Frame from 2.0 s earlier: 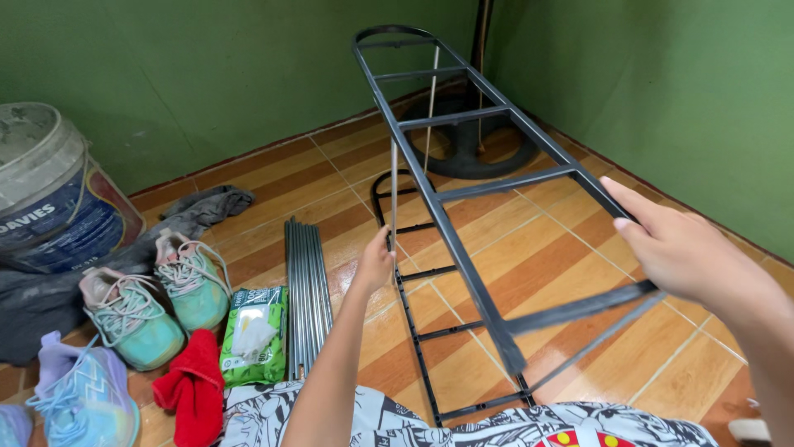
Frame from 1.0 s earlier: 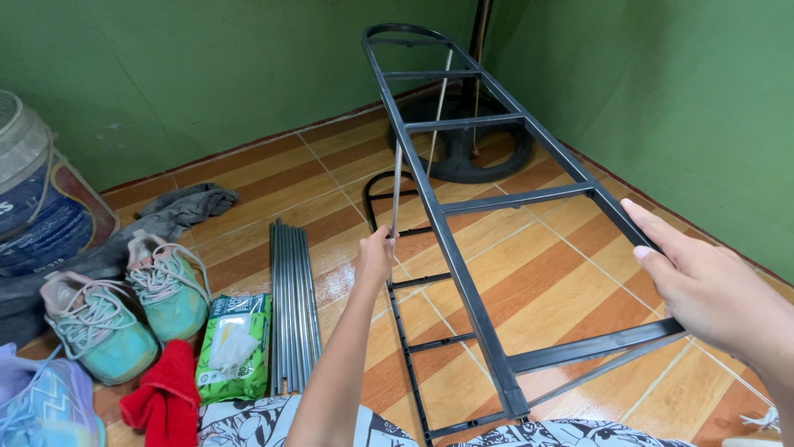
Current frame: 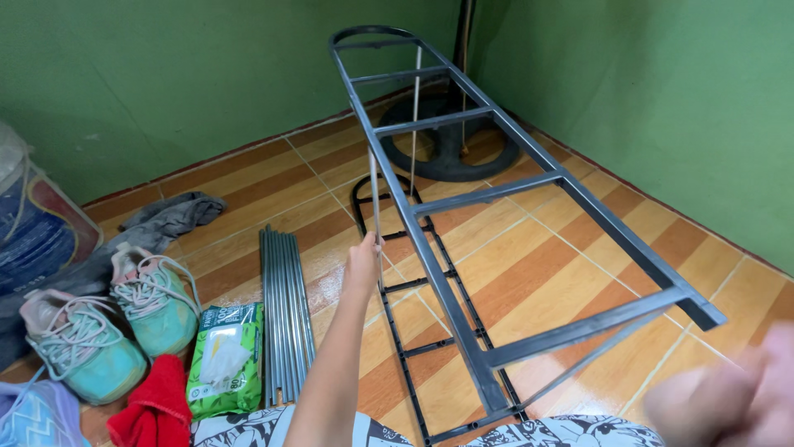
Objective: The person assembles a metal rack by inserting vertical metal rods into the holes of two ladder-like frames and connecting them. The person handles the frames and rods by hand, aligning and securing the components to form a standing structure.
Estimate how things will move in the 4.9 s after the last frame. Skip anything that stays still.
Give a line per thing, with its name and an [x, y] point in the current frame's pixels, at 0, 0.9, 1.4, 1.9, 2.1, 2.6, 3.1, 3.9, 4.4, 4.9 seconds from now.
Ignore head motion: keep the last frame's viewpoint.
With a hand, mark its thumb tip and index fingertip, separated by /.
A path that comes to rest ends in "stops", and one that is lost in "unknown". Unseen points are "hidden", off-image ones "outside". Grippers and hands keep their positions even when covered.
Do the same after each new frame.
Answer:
dark arched ladder-like frame: [434, 122] [482, 128] [524, 177] [556, 182] [568, 179] [573, 178] [572, 178] [568, 177] [530, 175] [500, 182]
black arched ladder-like frame: [419, 288] [445, 289] [491, 325] [511, 332] [506, 325] [512, 319] [511, 322] [513, 319] [503, 317] [500, 328]
thin silver metal rod: [376, 214] [459, 242] [597, 288] [605, 294] stops
thin silver metal rod: [416, 117] [336, 150] [344, 228] [351, 230] [348, 226] [343, 217] [346, 211] [345, 207] [343, 207] [331, 211]
thin silver metal rod: [589, 360] [667, 212] [685, 193] [682, 210] [650, 218] [639, 221] stops
left hand: [377, 245]/[381, 242] [446, 276]/[447, 272] [556, 331]/[552, 321] [369, 323]/[364, 311] [364, 307]/[356, 293] [363, 285]/[365, 285] [367, 282]/[370, 284] [363, 284]/[364, 282] [364, 289]/[356, 277] [382, 294]/[364, 285]
right hand: [593, 333]/[600, 307] [569, 373]/[568, 368] [517, 379]/[519, 381] [409, 400]/[416, 355] [399, 403]/[410, 359] [403, 396]/[413, 355] [402, 397]/[412, 356] [403, 395]/[414, 354] [427, 404]/[428, 358] [639, 313]/[635, 314]

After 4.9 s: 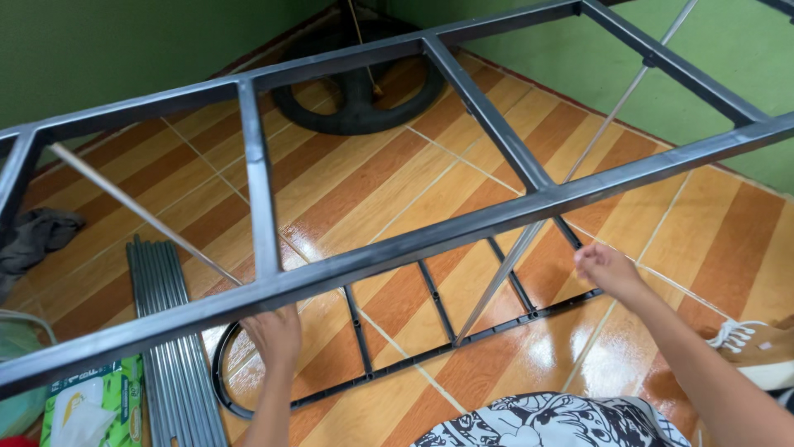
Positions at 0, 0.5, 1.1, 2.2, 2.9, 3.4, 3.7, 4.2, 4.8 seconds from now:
dark arched ladder-like frame: [409, 137] [425, 144] [433, 148] [427, 148] [435, 132] [446, 211] [446, 222] [452, 213] [449, 212]
black arched ladder-like frame: [434, 303] [438, 309] [438, 300] [435, 300] [432, 331] outside stops
thin silver metal rod: [499, 281] [499, 281] [495, 293] [484, 299] [480, 323] outside outside outside outside
thin silver metal rod: [155, 223] [183, 218] stops
thin silver metal rod: [617, 109] [633, 136] [630, 155] [651, 134] [759, 257] stops
left hand: [285, 297]/[263, 290] [347, 297]/[323, 281] [458, 346]/[454, 341] [456, 343]/[451, 335] [476, 360]/[463, 336] [514, 340]/[511, 318] [501, 333]/[516, 324] [508, 311]/[517, 301] [511, 312]/[518, 296]
right hand: [580, 261]/[577, 262] [580, 193]/[571, 200] [581, 205]/[580, 200] [582, 218]/[582, 213] [507, 440]/[521, 433] [392, 210]/[427, 218] [381, 250]/[393, 190] [372, 159]/[378, 122] [333, 198]/[344, 203]

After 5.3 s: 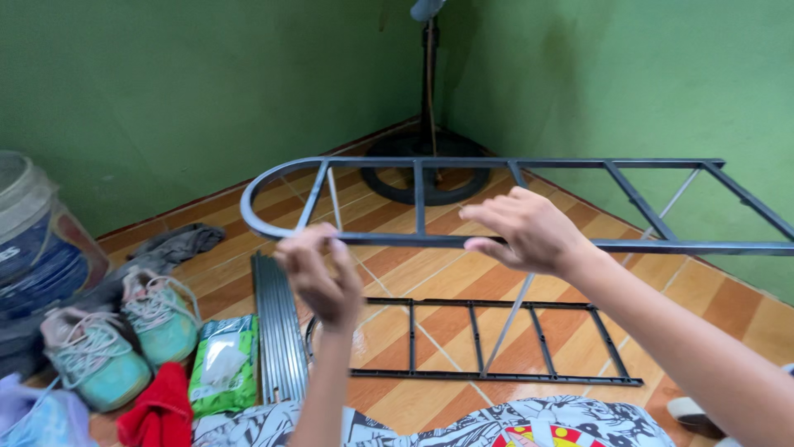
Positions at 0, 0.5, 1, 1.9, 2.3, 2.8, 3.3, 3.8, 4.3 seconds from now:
dark arched ladder-like frame: [515, 202] [500, 170] [540, 179] [515, 170] [512, 174] [517, 175] [437, 176] [419, 177] [427, 162]
black arched ladder-like frame: [471, 340] [477, 300] [469, 313] [452, 301] [452, 301] [481, 305] [430, 312] [420, 315] [412, 298]
thin silver metal rod: [511, 318] [539, 254] [523, 287] [513, 284] [509, 282] [548, 262] [410, 270] [396, 273] [375, 249]
thin silver metal rod: [337, 223] [363, 261] [411, 290] [408, 297] [407, 300] [363, 253] [346, 182] [335, 183] [342, 167]
thin silver metal rod: [648, 232] [544, 149] [511, 141] [496, 141] [496, 141] [591, 166] [615, 263] [592, 271] [562, 272]
left hand: [331, 239]/[334, 237] [409, 306]/[412, 280] [409, 277]/[416, 258] [411, 288]/[415, 271] [395, 282]/[404, 270] [258, 222]/[248, 203] [479, 286]/[482, 279] [578, 279]/[578, 266] [600, 290]/[570, 263]
right hand: [471, 249]/[470, 217] [563, 192]/[553, 180] [458, 171]/[453, 172] [372, 85]/[364, 105] [396, 163]/[399, 159] [568, 196]/[588, 191] [412, 214]/[415, 209] [567, 137]/[568, 140] [607, 144]/[603, 170]

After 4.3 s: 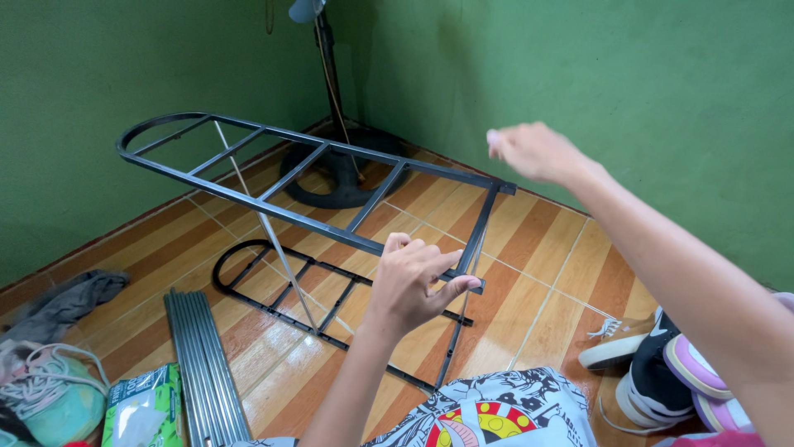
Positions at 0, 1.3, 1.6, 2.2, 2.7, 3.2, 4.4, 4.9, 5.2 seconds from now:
dark arched ladder-like frame: [298, 174] [293, 177] [305, 181] [354, 182] [381, 176] [389, 181] [384, 186] [392, 186] [400, 180]
black arched ladder-like frame: [335, 308] [335, 308] [331, 316] [360, 318] [376, 314] stops
thin silver metal rod: [288, 271] [288, 271] [295, 279] [365, 287] [395, 282] [400, 283] [393, 283] [398, 284] [407, 283]
thin silver metal rod: [242, 183] [242, 183] [230, 186] [203, 231] [230, 233] stops
thin silver metal rod: [478, 255] [478, 255] [478, 274] [490, 214] [481, 210] stops
left hand: [482, 286]/[460, 260] [292, 239]/[276, 222] [290, 243]/[291, 233] [370, 246]/[370, 235] [403, 242]/[405, 234] [408, 244]/[412, 241] [406, 251]/[410, 247] [416, 248]/[424, 248] [436, 245]/[426, 217]
right hand: [490, 133]/[494, 158] [447, 142]/[448, 147] [397, 254]/[388, 219] [493, 202]/[491, 195] [509, 171]/[508, 173] [383, 154]/[396, 176] [392, 18]/[431, 56] [376, 130]/[402, 145] [427, 63]/[470, 76]

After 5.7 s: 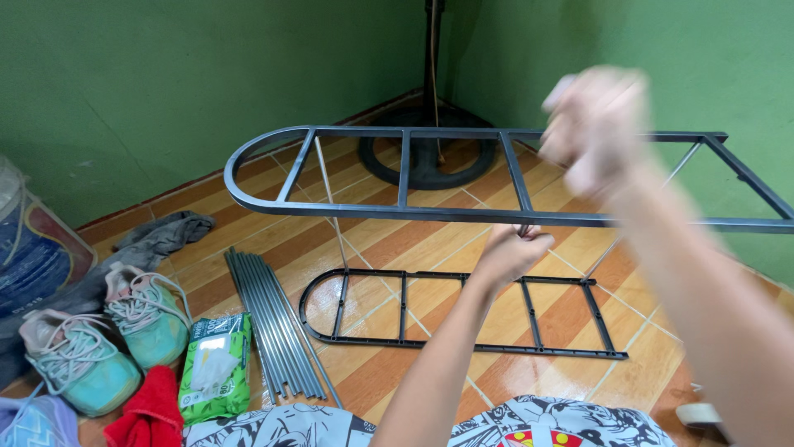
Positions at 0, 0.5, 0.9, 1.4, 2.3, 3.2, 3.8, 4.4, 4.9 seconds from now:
dark arched ladder-like frame: [506, 175] [504, 163] [514, 164] [526, 164] [528, 175] stops
thin silver metal rod: [496, 286] [494, 270] [501, 271] [514, 274] [521, 291] stops
thin silver metal rod: [308, 338] [308, 338] [308, 338] [308, 338] [295, 352] [291, 310] [304, 296] [316, 309] [319, 298]
left hand: [547, 241]/[524, 245] [448, 286]/[437, 279] [408, 342]/[408, 341] [360, 358]/[359, 352] [306, 357]/[305, 351] [272, 267]/[276, 273] [302, 242]/[298, 246] [323, 258]/[321, 262] [321, 244]/[327, 241]
right hand: [575, 92]/[578, 110] [543, 201]/[562, 227] [501, 259]/[492, 264] [517, 261]/[508, 267] [485, 370]/[491, 349] [476, 384]/[480, 365] [459, 378]/[461, 361] [348, 257]/[347, 252] [327, 219]/[316, 195]

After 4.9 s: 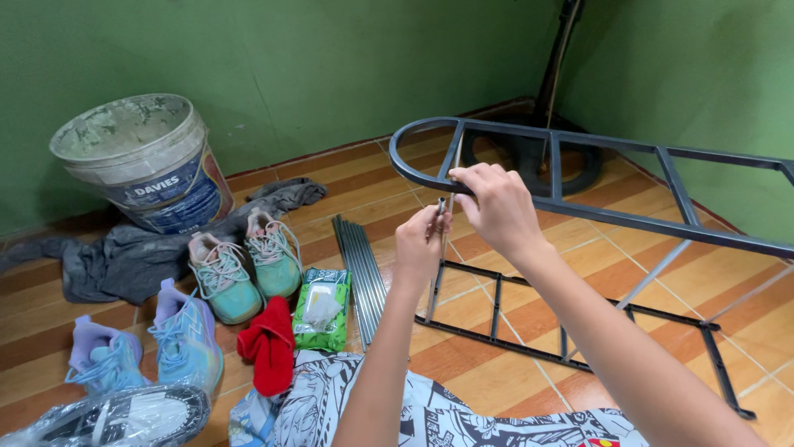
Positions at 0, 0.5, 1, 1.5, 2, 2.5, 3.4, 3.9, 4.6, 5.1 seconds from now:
dark arched ladder-like frame: [658, 186] [657, 184] [660, 186] [659, 188] [656, 182] [649, 130] [641, 154] [638, 156] [639, 156] [679, 159]
black arched ladder-like frame: [562, 325] [562, 325] [562, 325] [562, 325] [559, 322] [594, 372] [611, 402] [602, 402] [595, 395] [573, 350]
thin silver metal rod: [629, 298] [629, 298] [629, 298] [629, 298] [625, 291] [651, 263] [673, 275] [670, 280] [670, 270] [657, 288]
thin silver metal rod: [452, 192] [452, 192] [452, 192] [444, 201] [436, 210] [428, 219] [433, 238] [430, 238] [430, 240] hidden
thin silver metal rod: [754, 293] [754, 293] [754, 293] [754, 293] [732, 286] [687, 203] [702, 235] [700, 234] [705, 233] [772, 267]
thin silver metal rod: [435, 263] [436, 256] [437, 256] [437, 253] [435, 247] [462, 272] [468, 280] [468, 282] [467, 281] [457, 233]
left hand: [443, 218]/[448, 216] [447, 204]/[452, 200] [449, 198]/[453, 196] [448, 198]/[452, 197] [450, 189]/[452, 183] [463, 139]/[463, 133] [457, 143]/[463, 146] [463, 150]/[469, 159] [463, 150]/[470, 164] [474, 162]/[478, 156]
right hand: [458, 196]/[454, 174] [465, 186]/[456, 167] [467, 190]/[455, 171] [467, 190]/[453, 171] [467, 183]/[452, 163] [498, 128]/[471, 108] [503, 140]/[474, 118] [500, 142]/[469, 121] [500, 145]/[468, 123] [499, 151]/[481, 129]

